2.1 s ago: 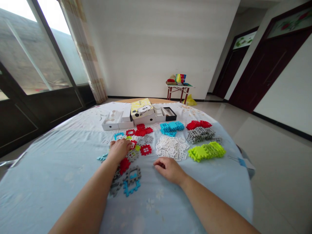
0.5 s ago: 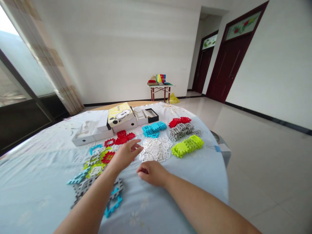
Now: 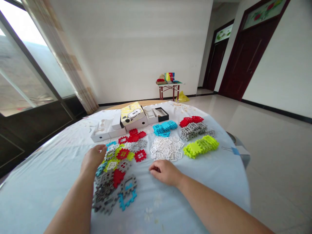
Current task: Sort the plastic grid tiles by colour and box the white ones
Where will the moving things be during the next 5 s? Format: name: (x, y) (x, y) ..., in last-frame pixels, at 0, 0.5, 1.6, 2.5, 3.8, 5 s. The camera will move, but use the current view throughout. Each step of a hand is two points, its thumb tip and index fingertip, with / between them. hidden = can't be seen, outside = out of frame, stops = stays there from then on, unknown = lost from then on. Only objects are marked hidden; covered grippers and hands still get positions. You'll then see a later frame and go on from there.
small white grid tile: hidden hidden (102, 152) (136, 138) hidden hidden
small white grid tile: hidden hidden hidden (92, 159) (139, 139) hidden
left hand: (106, 147)/(105, 147) (103, 143)/(106, 140) (106, 153)/(106, 152) (139, 138)/(139, 138) (144, 140)/(142, 136) (113, 154)/(113, 148)

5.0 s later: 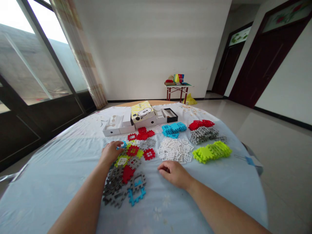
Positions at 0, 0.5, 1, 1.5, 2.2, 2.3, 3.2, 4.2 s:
blue frame tile: (121, 146) (122, 146) (123, 142) (138, 136) (170, 123) (170, 124) hidden hidden
small white grid tile: hidden hidden hidden hidden hidden hidden (121, 150) (132, 151)
left hand: (123, 148)/(123, 143) (125, 149)/(123, 147) (123, 143)/(122, 144) (140, 140)/(137, 140) (170, 125)/(169, 125) (170, 124)/(168, 124) (124, 150)/(122, 153) (134, 154)/(127, 155)

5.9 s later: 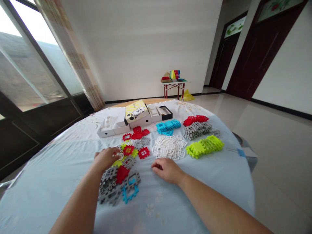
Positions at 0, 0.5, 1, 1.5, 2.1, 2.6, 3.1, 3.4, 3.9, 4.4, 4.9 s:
red tile with white window insert: (143, 153) (143, 153) (143, 153) (144, 152) (140, 148) (152, 148) (157, 145) (173, 128) (208, 113) hidden hidden
small white grid tile: (119, 155) (118, 149) hidden hidden hidden hidden hidden hidden hidden hidden hidden
left hand: (120, 155)/(120, 152) (124, 149)/(119, 152) (156, 145)/(154, 140) (144, 157)/(143, 155) (139, 148)/(137, 152) (148, 143)/(147, 149) (152, 142)/(153, 146) (162, 148)/(162, 150) (178, 188)/(180, 191) (181, 189)/(179, 193) (182, 198)/(183, 190)
right hand: (154, 170)/(151, 169) (155, 170)/(152, 169) (155, 169)/(152, 169) (154, 170)/(151, 168) (155, 169)/(152, 168) (155, 158)/(162, 142) (158, 155)/(161, 140) (175, 136)/(179, 125) (205, 117)/(209, 117) (201, 114)/(206, 113) (173, 125)/(172, 124)

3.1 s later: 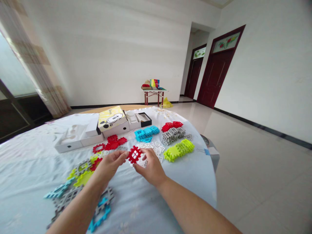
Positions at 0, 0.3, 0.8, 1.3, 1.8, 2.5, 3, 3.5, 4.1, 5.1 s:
red tile with white window insert: (135, 155) (151, 135) (182, 119) hidden hidden hidden hidden hidden hidden hidden
small white grid tile: hidden (101, 155) (101, 155) (101, 155) (101, 155) (101, 155) (101, 155) (101, 157) (109, 152) hidden
left hand: (129, 152)/(130, 156) (139, 157)/(140, 160) (156, 198)/(158, 201) (159, 199)/(158, 204) (159, 208)/(161, 200) (94, 165)/(96, 162) (77, 169)/(79, 166) (76, 166)/(78, 165) (76, 168)/(79, 166) (102, 158)/(102, 157)
right hand: (135, 166)/(139, 149) (153, 144)/(157, 133) (180, 123)/(184, 123) (177, 121)/(181, 120) (152, 132)/(151, 131) (123, 163)/(120, 161) (120, 167)/(118, 164) (108, 157)/(102, 155) (112, 153)/(107, 152) (123, 194)/(113, 196)

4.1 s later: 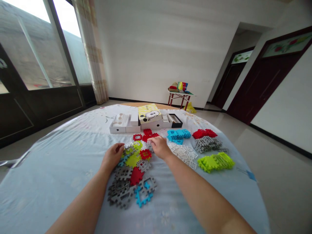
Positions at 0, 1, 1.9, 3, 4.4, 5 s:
small white grid tile: hidden (140, 143) (152, 130) hidden hidden hidden
small white grid tile: hidden hidden hidden hidden (125, 146) (142, 136)
left hand: (125, 147)/(125, 146) (143, 145)/(141, 144) (157, 129)/(153, 129) unknown
right hand: (152, 143)/(147, 141) (162, 182)/(153, 181) (162, 177)/(155, 176) stops

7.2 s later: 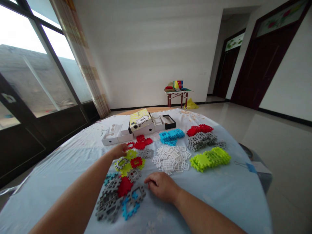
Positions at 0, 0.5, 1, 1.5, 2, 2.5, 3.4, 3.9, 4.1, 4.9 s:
blue frame tile: (131, 208) (131, 208) (131, 208) (131, 208) (131, 208) (128, 200) (170, 134) hidden hidden hidden
grey frame tile: (136, 195) (136, 195) (136, 195) (137, 197) (142, 184) (142, 184) (141, 184) (141, 184) (141, 184) hidden
small white grid tile: (127, 150) (126, 144) (134, 142) hidden hidden hidden hidden hidden hidden hidden
left hand: (126, 155)/(128, 151) (129, 145)/(124, 147) (137, 140)/(136, 142) (106, 156)/(109, 157) (109, 157)/(111, 159) (110, 158)/(111, 160) (112, 157)/(113, 159) (111, 157)/(113, 160) (111, 158)/(113, 161) (101, 157)/(105, 157)
right hand: (151, 184)/(144, 184) (151, 184)/(144, 185) (151, 184)/(145, 184) (139, 204)/(137, 191) (142, 192)/(138, 183) (132, 214)/(133, 207) (175, 133)/(173, 132) (157, 150)/(154, 149) (134, 176)/(132, 174) (115, 176)/(110, 176)

